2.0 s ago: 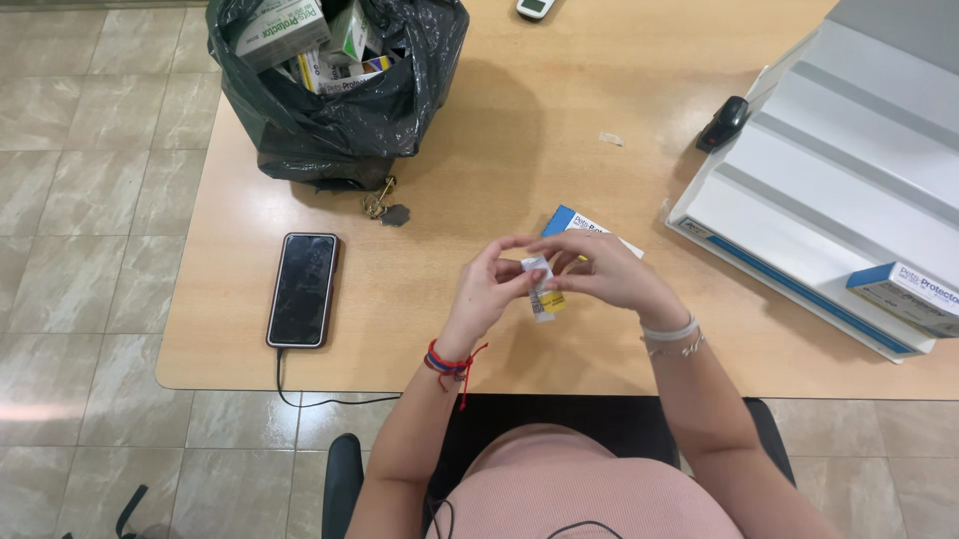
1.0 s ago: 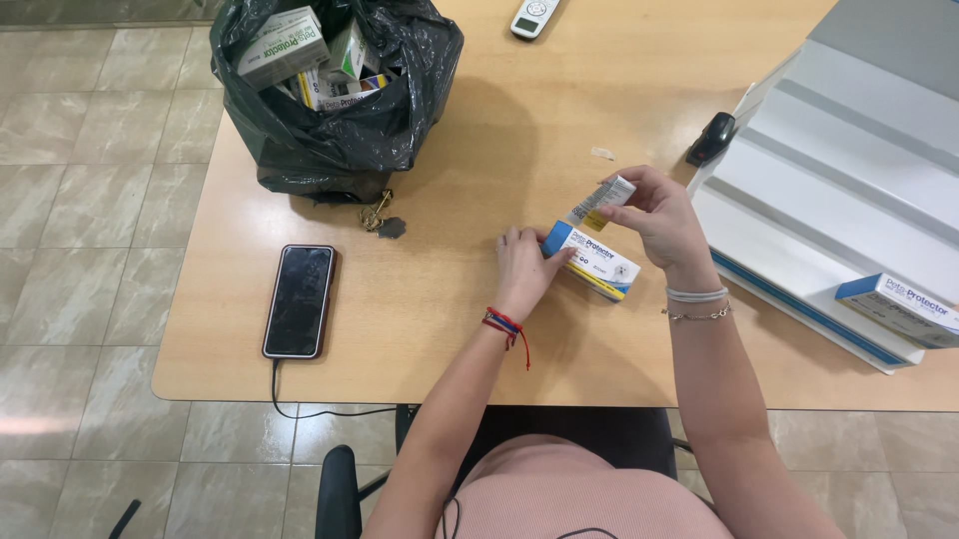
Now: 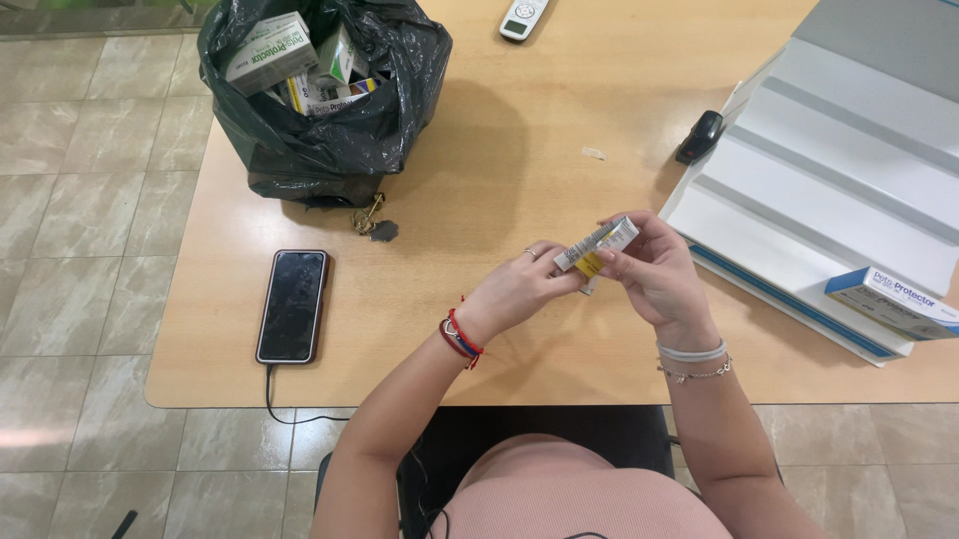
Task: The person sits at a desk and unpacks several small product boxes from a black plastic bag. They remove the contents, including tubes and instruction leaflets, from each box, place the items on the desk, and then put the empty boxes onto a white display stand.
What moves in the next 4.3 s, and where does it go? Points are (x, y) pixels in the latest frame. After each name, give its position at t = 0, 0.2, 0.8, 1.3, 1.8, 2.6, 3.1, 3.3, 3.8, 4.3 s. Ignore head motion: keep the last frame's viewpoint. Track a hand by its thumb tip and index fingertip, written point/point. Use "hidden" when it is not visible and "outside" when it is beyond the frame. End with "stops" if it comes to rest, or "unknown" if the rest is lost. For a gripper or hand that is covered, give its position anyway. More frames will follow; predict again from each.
blue and white Pets Protector box: (581, 279) (576, 286) (583, 310) (586, 313) (595, 321) (592, 318) (590, 310) (586, 303) (593, 298) (592, 295)
folded white and yellow leaflet: (595, 247) (589, 258) (608, 279) (600, 286) (603, 308) (599, 306) hidden hidden hidden hidden
left hand: (575, 282)/(573, 280) (567, 290)/(564, 284) (561, 297)/(567, 302) (574, 299)/(581, 310) (585, 325)/(577, 313) (585, 317)/(574, 307) (585, 315)/(581, 296) (582, 309)/(581, 285) stops
right hand: (598, 254)/(607, 226) (592, 264)/(601, 235) (604, 286)/(616, 257) (591, 300)/(591, 268) (608, 321)/(590, 304) (607, 317)/(597, 303) (613, 300)/(602, 294) (607, 321)/(621, 297) (606, 305)/(615, 288) (608, 302)/(605, 279)

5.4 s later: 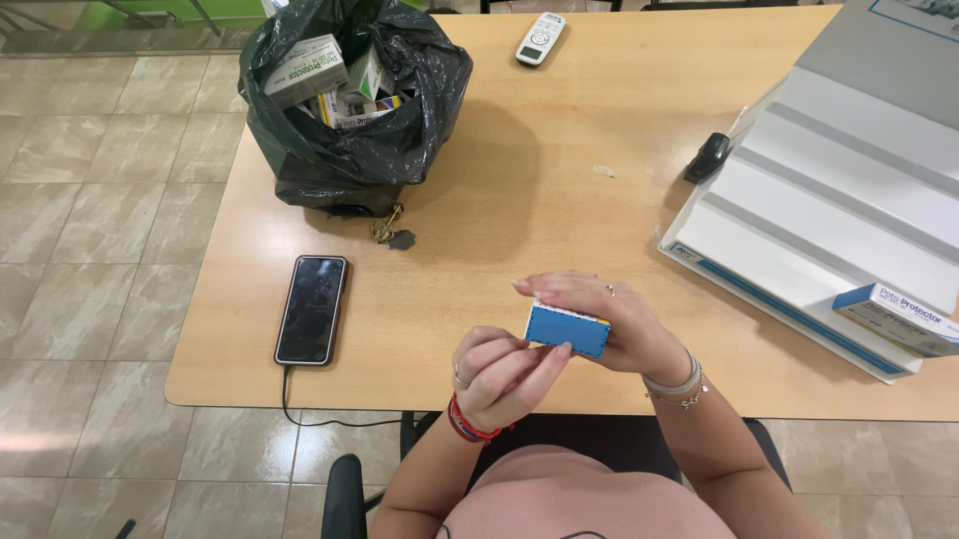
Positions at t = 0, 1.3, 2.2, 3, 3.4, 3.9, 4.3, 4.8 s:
blue and white Pets Protector box: (568, 329) (553, 292) (555, 268) (914, 274) (932, 289) (951, 289) (886, 296) (886, 296)
left hand: (558, 333)/(570, 352) (568, 325)/(519, 252) (513, 308)/(506, 236) (653, 325)/(644, 250) (669, 305)/(658, 238) (652, 301)/(642, 234) (519, 216)/(489, 170) (533, 88)/(538, 55)
right hand: (559, 355)/(539, 303) (534, 322)/(547, 256) (582, 316)/(604, 228) (894, 300)/(915, 270) (914, 313)/(936, 288) (931, 316)/outside (905, 306)/outside (609, 190)/(633, 154)

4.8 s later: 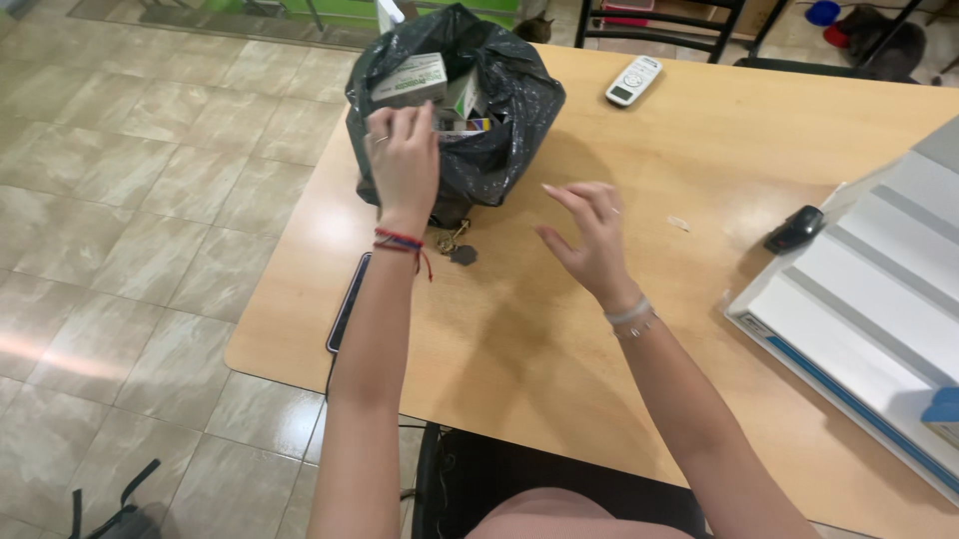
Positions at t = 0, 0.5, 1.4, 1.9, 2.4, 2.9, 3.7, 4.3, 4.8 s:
green and white Pets Protector box: (409, 82) (361, 134) (480, 342) (490, 370) (487, 364) (494, 363) (490, 353) (510, 373) (517, 323)
left hand: (435, 137)/(431, 107) (362, 129)/(369, 137) (465, 338)/(419, 317) (465, 346)/(453, 323) (466, 349)/(442, 339) (491, 359)/(458, 341) (482, 340)/(448, 351) (536, 393)/(543, 403) (467, 361)/(473, 350)
right hand: (534, 224)/(547, 188) (455, 247)/(454, 215) (529, 341)/(529, 283) (514, 346)/(519, 304) (528, 331)/(535, 277) (538, 334)/(549, 295) (531, 339)/(548, 305) (522, 345)/(521, 309) (567, 293)/(566, 244)

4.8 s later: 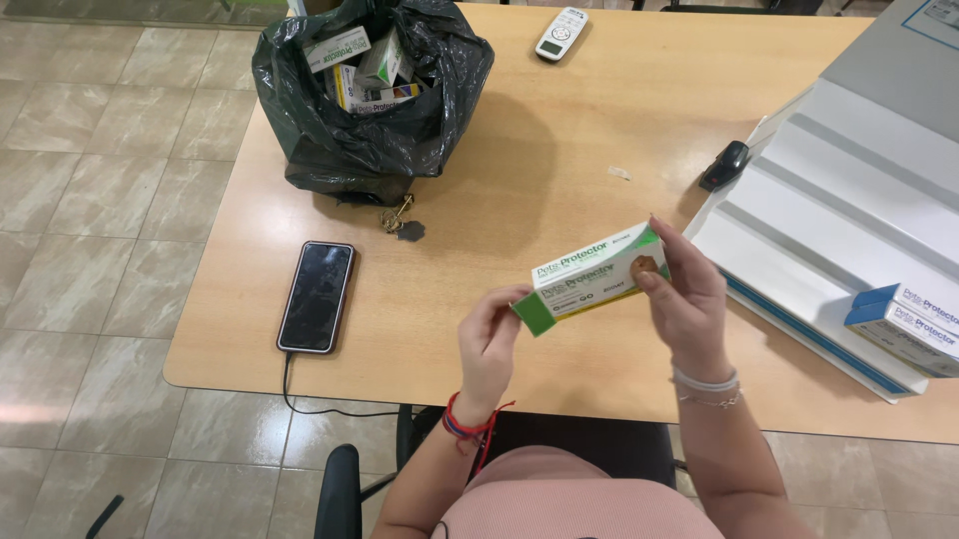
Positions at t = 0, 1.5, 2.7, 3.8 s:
green and white Pets Protector box: (595, 275) (611, 252) (596, 264) (596, 264)
white and yellow instruction leaflet: hidden (540, 291) (521, 278) (538, 327)
small white tube: hidden (553, 295) (569, 313) hidden
left hand: (517, 309)/(527, 300) (537, 311)/(526, 299) (508, 297)/(508, 288) (534, 325)/(527, 295)
right hand: (639, 277)/(656, 226) (645, 256)/(662, 229) (583, 309)/(582, 298) (573, 304)/(575, 293)

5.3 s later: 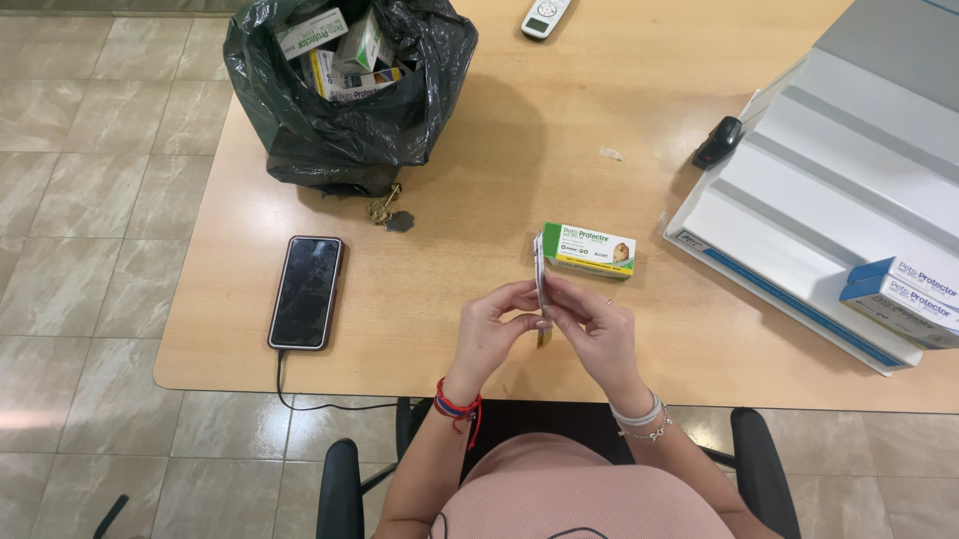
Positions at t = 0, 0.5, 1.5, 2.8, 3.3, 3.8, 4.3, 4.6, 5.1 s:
white and yellow instruction leaflet: (541, 289) (544, 293) (548, 300) (541, 296) (532, 342) (535, 250) (523, 287) (507, 286) (462, 284)
left hand: (550, 322)/(541, 279) (543, 310)/(532, 271) (538, 301)/(536, 297) (527, 322)/(512, 276) (511, 341)/(544, 328) (496, 276)/(500, 256) (504, 290)/(496, 277) (488, 290)/(474, 272) (453, 285)/(426, 260)
right hand: (546, 309)/(548, 279) (554, 307)/(566, 275) (558, 295)/(559, 286) (583, 315)/(567, 304) (558, 329)/(537, 283) (552, 271)/(555, 257) (544, 302)/(546, 307) (531, 310)/(532, 296) (574, 307)/(570, 296)

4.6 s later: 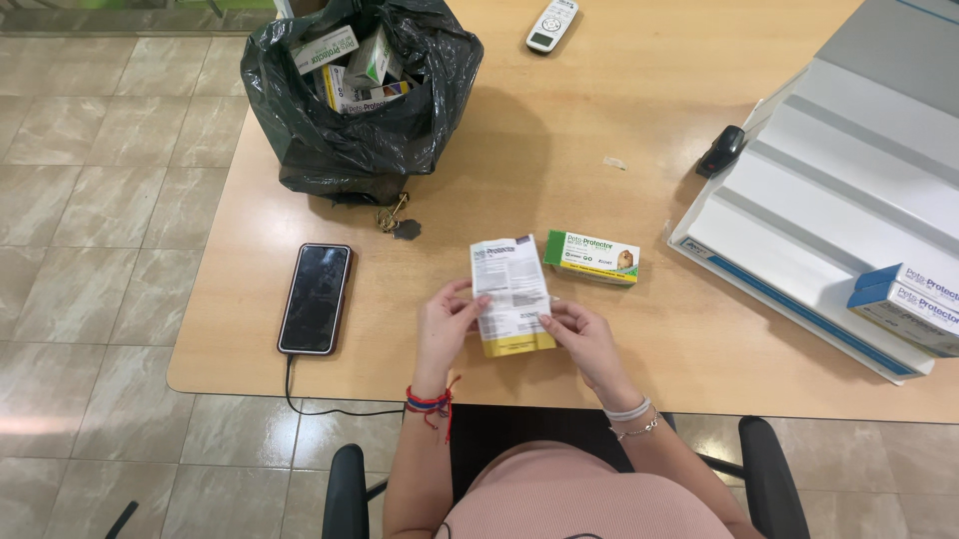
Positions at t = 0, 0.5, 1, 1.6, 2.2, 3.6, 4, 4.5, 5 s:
white and yellow instruction leaflet: (512, 295) (468, 293) (468, 291) (479, 308) (502, 298) (508, 301) (506, 310) (507, 295) (502, 287)
left hand: (493, 298)/(480, 281) (458, 294)/(432, 269) (478, 328)/(421, 292) (479, 358)/(477, 311) (471, 318)/(480, 301) (453, 310)/(473, 304) (490, 322)/(474, 281) (495, 312)/(482, 287) (479, 314)/(482, 297)
right hand: (536, 319)/(537, 304) (578, 316)/(574, 305) (586, 337)/(622, 286) (575, 333)/(603, 283) (539, 286)/(526, 255) (561, 282)/(552, 284) (539, 304)/(531, 278) (529, 289)/(524, 269) (550, 271)/(542, 262)

